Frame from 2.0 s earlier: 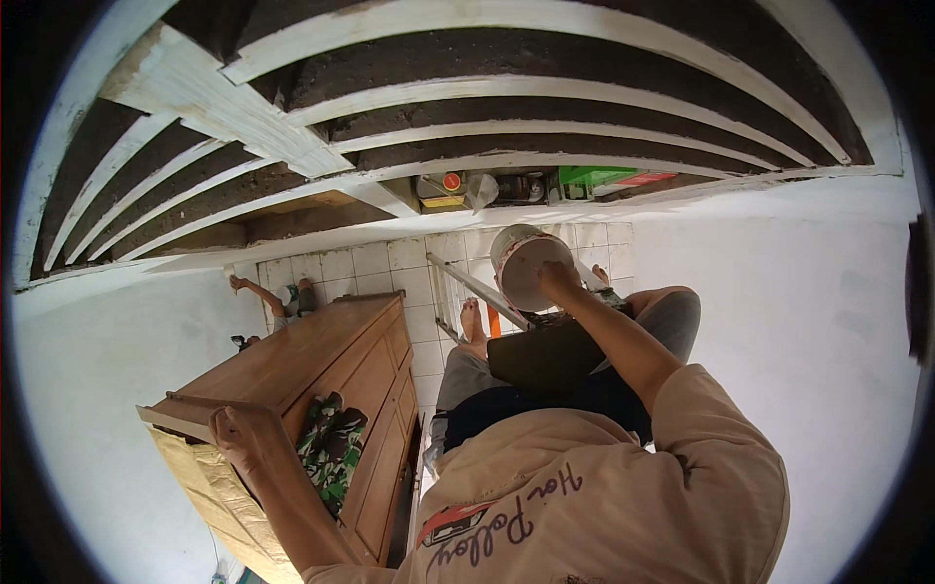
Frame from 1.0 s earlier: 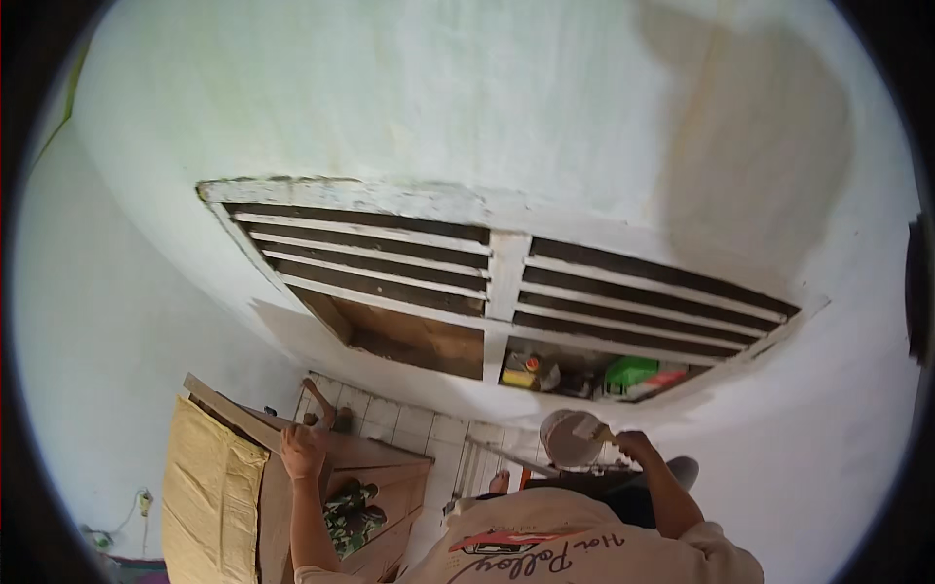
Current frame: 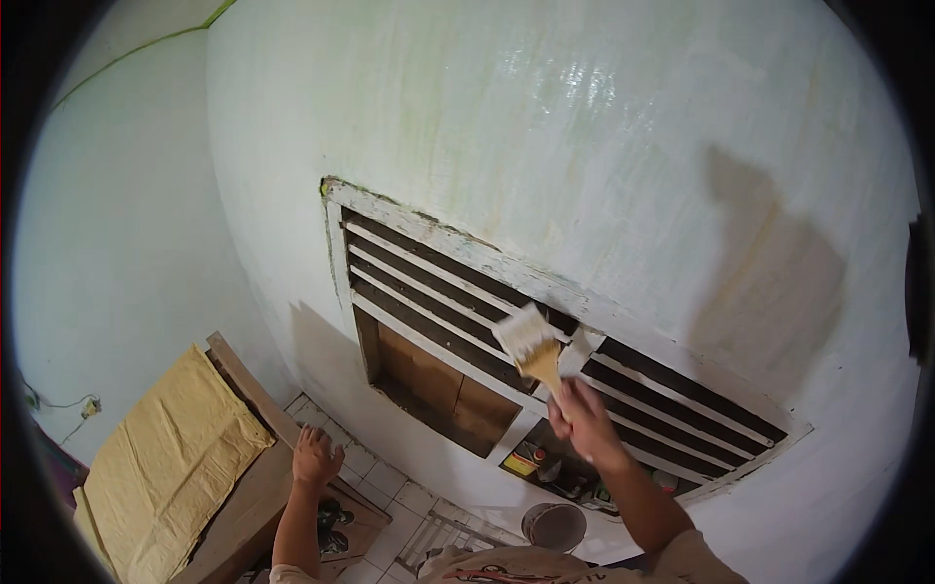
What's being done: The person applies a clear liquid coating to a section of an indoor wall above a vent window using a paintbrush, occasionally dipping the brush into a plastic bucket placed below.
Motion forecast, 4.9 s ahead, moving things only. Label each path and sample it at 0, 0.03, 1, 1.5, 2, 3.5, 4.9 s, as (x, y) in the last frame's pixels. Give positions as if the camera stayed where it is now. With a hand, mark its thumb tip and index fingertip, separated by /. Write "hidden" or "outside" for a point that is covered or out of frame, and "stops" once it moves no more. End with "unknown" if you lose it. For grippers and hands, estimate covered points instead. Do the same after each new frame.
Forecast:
wooden paintbrush with red handle tip: (542, 361) (534, 346) (451, 105) hidden hidden (468, 83) (490, 42)
right hand: (564, 385)/(552, 394) (561, 368)/(550, 380) (473, 76)/(489, 72) unknown

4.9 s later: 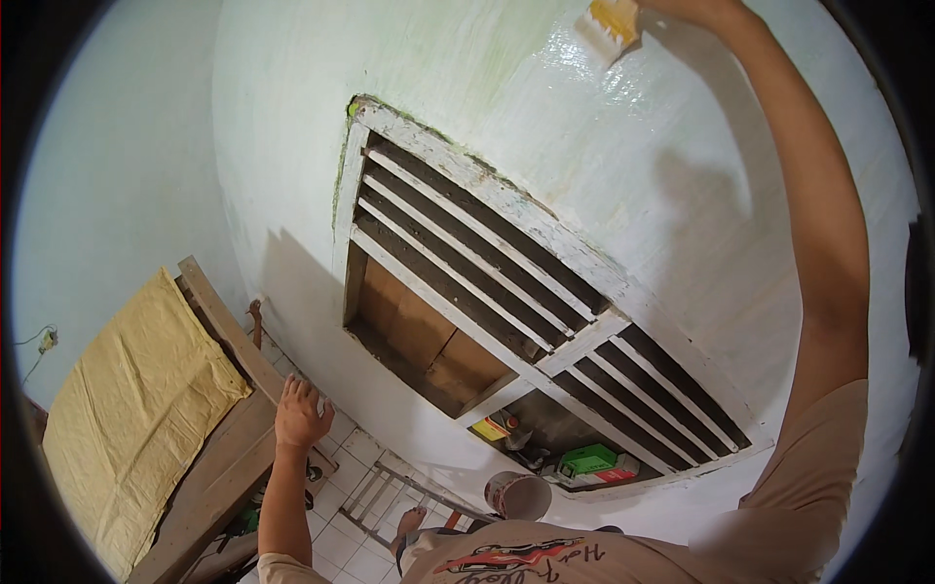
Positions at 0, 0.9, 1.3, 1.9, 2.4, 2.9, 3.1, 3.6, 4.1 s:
wooden paintbrush with red handle tip: (618, 18) outside (502, 60) outside (487, 68) outside (523, 14) (525, 24) (516, 60)
right hand: outside outside (516, 41)/(523, 37) outside (517, 48)/(499, 48) outside outside (545, 3)/outside (529, 31)/(528, 31)

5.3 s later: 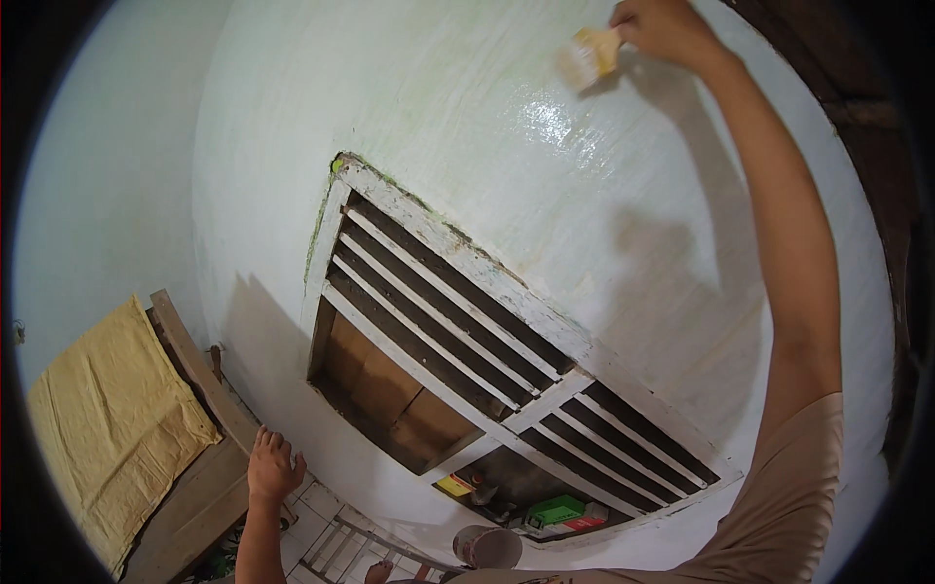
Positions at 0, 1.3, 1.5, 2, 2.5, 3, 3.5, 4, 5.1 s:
wooden paintbrush with red handle tip: (600, 48) (562, 193) (612, 120) (542, 205) (439, 154) (580, 12) (590, 52) (598, 93) (655, 319)
right hand: (630, 34)/(624, 31) (580, 172)/(575, 173) (636, 102)/(631, 100) (561, 189)/(554, 182) (460, 130)/(460, 128) (602, 1)/outside (612, 33)/(607, 29) (623, 76)/(618, 76) (688, 335)/(689, 319)

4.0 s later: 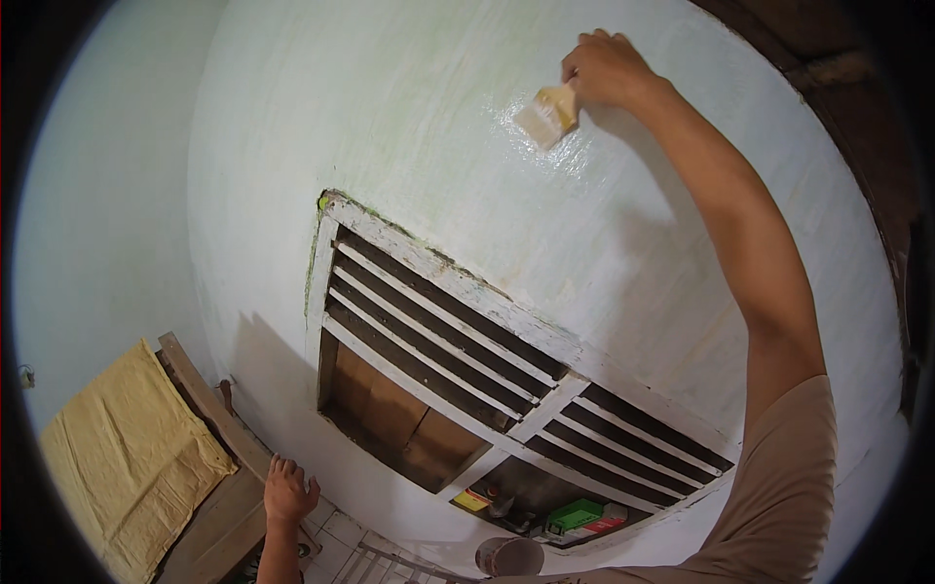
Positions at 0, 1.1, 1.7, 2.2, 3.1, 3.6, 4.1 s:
wooden paintbrush with red handle tip: (558, 104) (637, 316) (513, 545) (525, 553) (537, 559) (546, 567) hidden
left hand: (312, 481)/(301, 475) (302, 480)/(294, 477) (299, 478)/(290, 473) (298, 480)/(292, 469) (297, 479)/(289, 476) (279, 473)/(272, 467) (276, 471)/(269, 467)
right hand: (580, 83)/(575, 84) (673, 328)/(673, 312) (521, 563)/(519, 564) (526, 564)/(528, 570) (541, 569)/(539, 578) (558, 572)/(560, 571) (506, 568)/(512, 563)

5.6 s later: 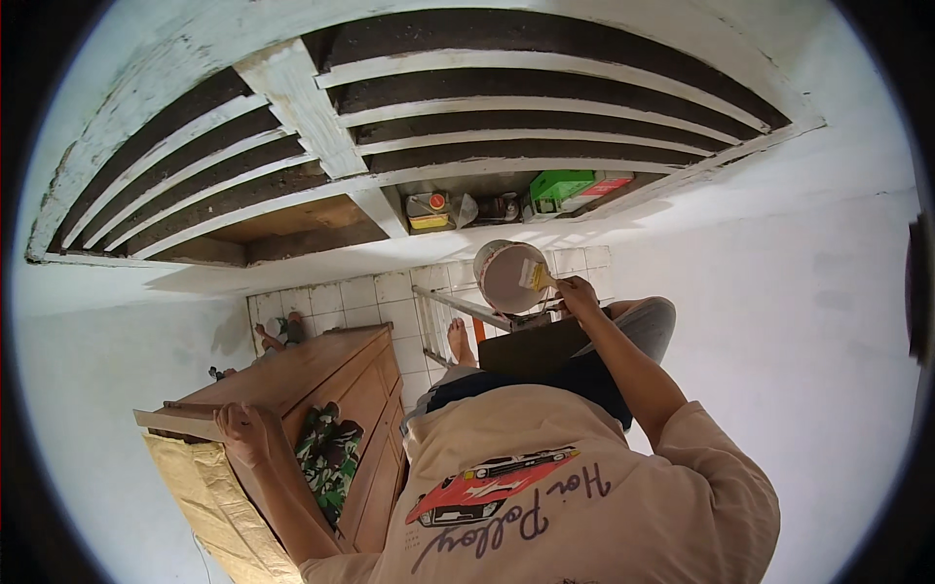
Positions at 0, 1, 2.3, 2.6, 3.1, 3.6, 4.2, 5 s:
wooden paintbrush with red handle tip: (542, 277) (570, 255) hidden hidden hidden hidden hidden hidden
left hand: (242, 403)/(237, 404) (251, 396)/(244, 399) (260, 394)/(254, 392) stops
right hand: (557, 283)/(556, 286) (600, 259)/(591, 261) unknown

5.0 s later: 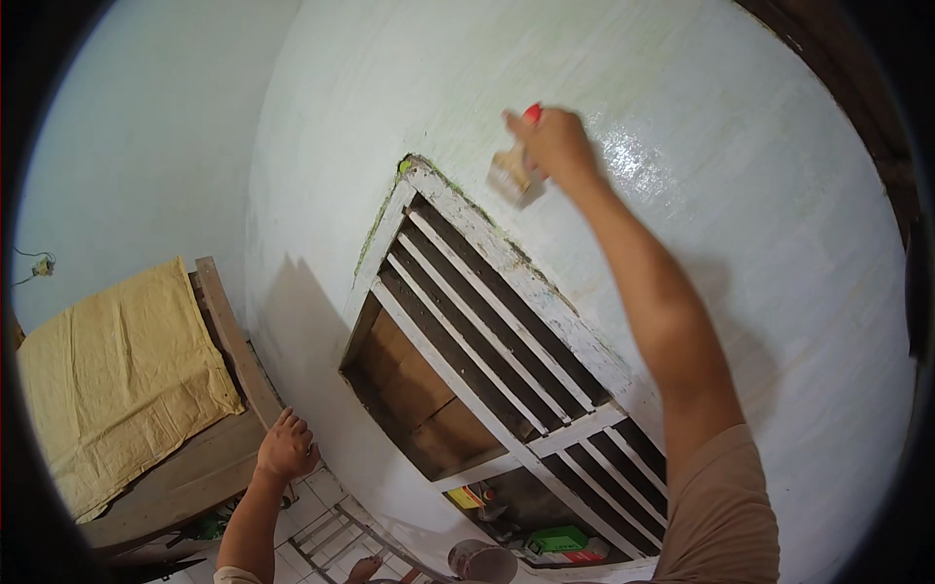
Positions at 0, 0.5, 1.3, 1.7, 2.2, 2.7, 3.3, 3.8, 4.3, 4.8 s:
wooden paintbrush with red handle tip: (516, 165) (572, 82) (581, 68) (562, 109) (502, 193) (599, 91) (577, 90) (544, 96) (521, 99) (483, 125)
right hand: (503, 116)/(528, 146) (561, 42)/(579, 76) (579, 23)/(593, 53) (562, 62)/(577, 90) (498, 141)/(520, 172) (604, 39)/(618, 70) (579, 41)/(589, 70) (532, 57)/(551, 88) (512, 58)/(532, 85) (472, 80)/(494, 105)

